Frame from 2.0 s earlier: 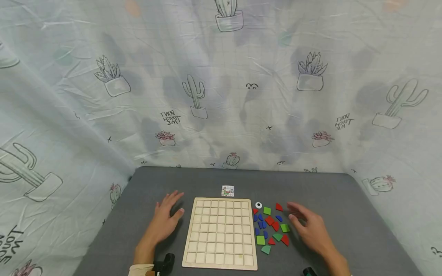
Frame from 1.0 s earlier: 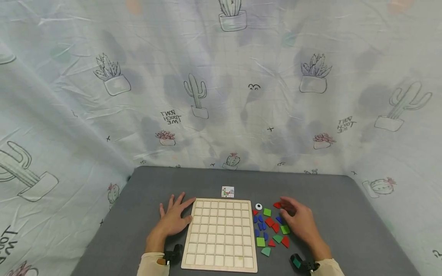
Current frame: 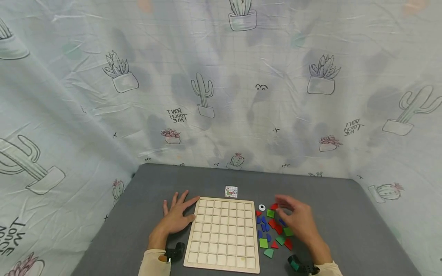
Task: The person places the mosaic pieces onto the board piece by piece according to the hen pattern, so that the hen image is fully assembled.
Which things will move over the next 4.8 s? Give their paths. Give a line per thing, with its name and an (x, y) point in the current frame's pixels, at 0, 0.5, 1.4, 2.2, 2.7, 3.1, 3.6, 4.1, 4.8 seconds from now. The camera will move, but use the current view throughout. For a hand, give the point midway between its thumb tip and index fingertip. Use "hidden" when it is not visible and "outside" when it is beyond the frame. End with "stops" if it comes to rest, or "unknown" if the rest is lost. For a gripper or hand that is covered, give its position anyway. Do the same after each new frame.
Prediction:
red quarter-circle mosaic piece: (274, 206) (251, 206) (216, 206) (209, 211) stops
right hand: (274, 206) (251, 206) (214, 205) (206, 209) (205, 210) (207, 210) (232, 212) (266, 212) (258, 209)

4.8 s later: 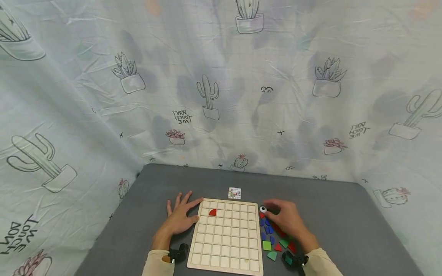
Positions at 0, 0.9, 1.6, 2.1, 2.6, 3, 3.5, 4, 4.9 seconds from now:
round white eye piece: (263, 209) (261, 207) (242, 211) (220, 216) (211, 219) stops
right hand: (262, 210) (259, 207) (239, 211) (217, 216) (206, 219) (205, 220) (205, 220) (233, 230) (275, 259)

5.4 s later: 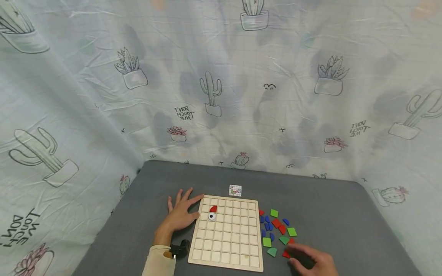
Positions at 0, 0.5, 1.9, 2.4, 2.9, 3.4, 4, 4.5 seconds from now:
red triangle mosaic piece: (286, 255) (286, 254) (268, 228) (242, 213) (219, 209) (208, 214) (204, 215) (202, 216)
right hand: (284, 257) (283, 257) (264, 228) (239, 213) (216, 208) (205, 212) (197, 216) (195, 218)

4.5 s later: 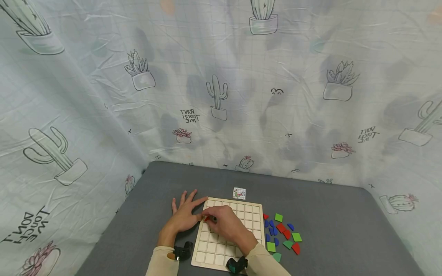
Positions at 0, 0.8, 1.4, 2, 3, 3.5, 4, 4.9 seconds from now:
green square mosaic piece: (297, 238) (297, 238) (297, 238) (297, 238) (297, 238) (297, 237) (297, 238) (277, 224)
right hand: (200, 220) (200, 221) (217, 228) (272, 252) (301, 241) (296, 237) (295, 238) (278, 225)

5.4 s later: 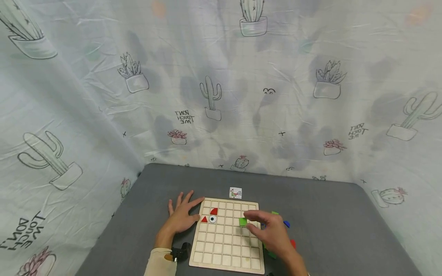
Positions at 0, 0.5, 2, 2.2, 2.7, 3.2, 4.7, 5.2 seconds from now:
green square mosaic piece: (243, 222) (225, 227) (211, 227) stops
right hand: (243, 222) (225, 227) (209, 228) (209, 227) (217, 227) (250, 229) (277, 216) (276, 217)

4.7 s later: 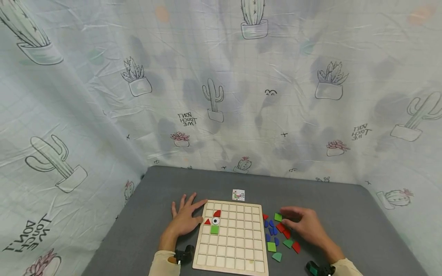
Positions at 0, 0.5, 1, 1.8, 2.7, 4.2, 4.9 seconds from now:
green square mosaic piece: (278, 217) (278, 217) (279, 216) (273, 225) (245, 229) (214, 238) (214, 238)
right hand: (280, 218) (279, 218) (280, 218) (273, 226) (245, 231) (210, 241) (209, 241)

